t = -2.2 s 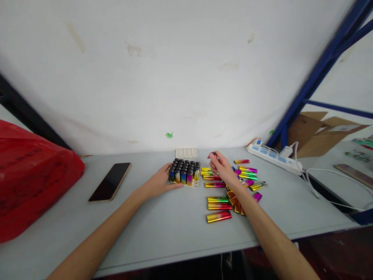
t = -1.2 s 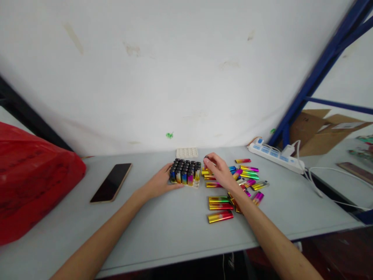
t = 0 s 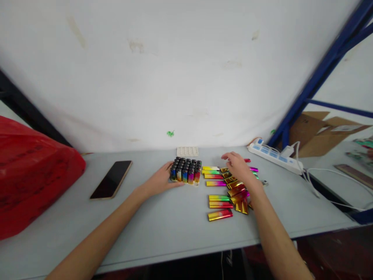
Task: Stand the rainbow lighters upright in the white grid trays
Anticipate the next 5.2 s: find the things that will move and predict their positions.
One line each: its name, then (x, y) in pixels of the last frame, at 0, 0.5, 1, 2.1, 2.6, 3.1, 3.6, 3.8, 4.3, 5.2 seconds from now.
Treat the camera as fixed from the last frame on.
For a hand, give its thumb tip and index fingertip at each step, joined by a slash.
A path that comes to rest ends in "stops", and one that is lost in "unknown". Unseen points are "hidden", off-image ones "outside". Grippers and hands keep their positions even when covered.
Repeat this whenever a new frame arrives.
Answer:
white grid tray full of lighters: (186, 173) (186, 173) (186, 173) (186, 173) (186, 173) (186, 173) (186, 173) (186, 173) (186, 171) (201, 162)
blue-gold lighter: (225, 170) (224, 166) (214, 161) (213, 164) (207, 162) (198, 172) (197, 176) (197, 176) (196, 177) hidden
right hand: (227, 160)/(220, 160) (223, 164)/(224, 164) (209, 153)/(215, 162) (200, 160)/(212, 170) (200, 159)/(205, 168) (193, 175)/(196, 172) (191, 179)/(195, 173) (192, 181)/(193, 172) (206, 169)/(203, 161) (211, 169)/(218, 180)

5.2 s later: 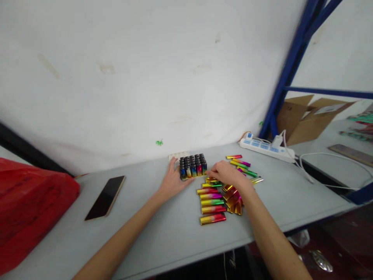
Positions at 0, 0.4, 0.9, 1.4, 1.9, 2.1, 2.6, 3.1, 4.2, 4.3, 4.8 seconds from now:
white grid tray full of lighters: (194, 167) (199, 162) (202, 159) (202, 158) (201, 157) (201, 157) (201, 157) (202, 157) (200, 152) (200, 152) (199, 156)
right hand: (205, 172)/(213, 181) (200, 175)/(211, 184) (204, 174)/(204, 180) (204, 175)/(204, 178) (204, 176)/(203, 177) (204, 176)/(203, 177) (204, 176)/(204, 177) (204, 176)/(204, 177) (206, 170)/(205, 173) stops

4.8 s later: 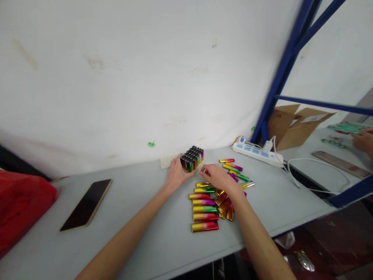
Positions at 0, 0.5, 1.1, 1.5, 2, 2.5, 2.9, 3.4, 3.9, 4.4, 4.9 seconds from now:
white grid tray: (167, 162) (167, 162) (175, 161) (162, 183) (177, 187) stops
blue-gold lighter: hidden hidden (216, 175) (216, 175) (212, 163) (185, 167) (184, 167) (189, 169) (187, 170) (177, 177) (174, 178)
left hand: (193, 170)/(184, 154) (198, 176)/(190, 165) (175, 167)/(175, 163) (161, 188)/(162, 188) (178, 197)/(177, 176) (175, 196)/(172, 175) (177, 197)/(173, 181) (178, 196)/(174, 182) (179, 197)/(174, 181) (180, 200)/(177, 180) (181, 200)/(179, 182)
right hand: (200, 172)/(199, 174) (187, 159)/(190, 157) (197, 164)/(189, 154) (206, 167)/(202, 165) (207, 168)/(209, 166) (177, 162)/(187, 169) (174, 163)/(183, 173) (179, 166)/(190, 175) (179, 167)/(189, 176) (173, 173)/(181, 181) (174, 183)/(178, 183)

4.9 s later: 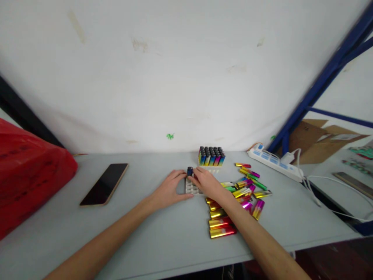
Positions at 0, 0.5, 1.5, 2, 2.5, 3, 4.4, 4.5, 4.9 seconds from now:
white grid tray: (196, 187) (196, 187) (189, 181) (195, 186) (190, 184) stops
blue-gold lighter: (190, 173) (180, 168) stops
red-gold lighter: hidden hidden hidden (219, 171) (196, 163) (201, 169) (183, 174) stops
left hand: (193, 196)/(191, 178) (192, 192)/(189, 175) (179, 189)/(178, 169) (186, 197)/(184, 173) (186, 194)/(184, 173) (187, 194)/(184, 176) stops
right hand: (187, 177)/(190, 178) (217, 160)/(214, 161) (216, 194)/(211, 186) (216, 173)/(212, 172) (191, 152)/(193, 163) (188, 164)/(201, 176) (180, 177)/(184, 175) (180, 176)/(185, 175) (214, 168)/(212, 168)

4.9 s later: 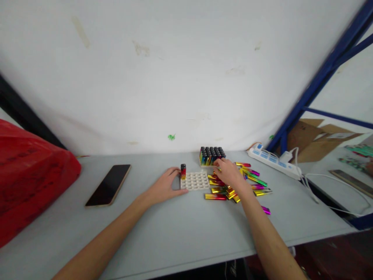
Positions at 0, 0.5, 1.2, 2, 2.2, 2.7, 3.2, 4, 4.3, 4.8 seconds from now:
green-gold lighter: (219, 170) (218, 170) (214, 162) (204, 162) (204, 165) (198, 173) (199, 173) (187, 175) (184, 176) (184, 175)
right hand: (214, 167)/(212, 167) (216, 171)/(213, 168) (213, 153)/(215, 154) (193, 162)/(198, 167) (192, 161)/(200, 172) (186, 171)/(196, 180) (189, 172)/(196, 180) (184, 177)/(187, 179) (181, 178)/(185, 176) (216, 170)/(214, 169)

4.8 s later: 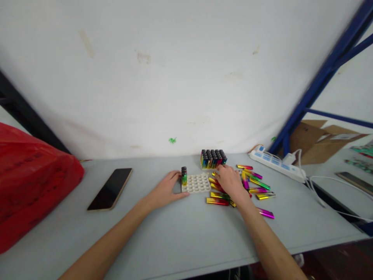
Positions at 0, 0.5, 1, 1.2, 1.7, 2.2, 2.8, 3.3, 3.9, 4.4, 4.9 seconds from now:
silver-gold lighter: (216, 174) (208, 166) (203, 169) (200, 171) (203, 175) (201, 172) (189, 181) (185, 184) stops
right hand: (218, 173)/(216, 172) (204, 168)/(205, 164) (199, 162)/(201, 170) (195, 165)/(196, 169) (197, 163)/(203, 180) (197, 162)/(193, 174) (185, 178)/(188, 179) (187, 177)/(192, 180) (214, 175)/(214, 175) (200, 164)/(208, 174) (198, 164)/(210, 176)

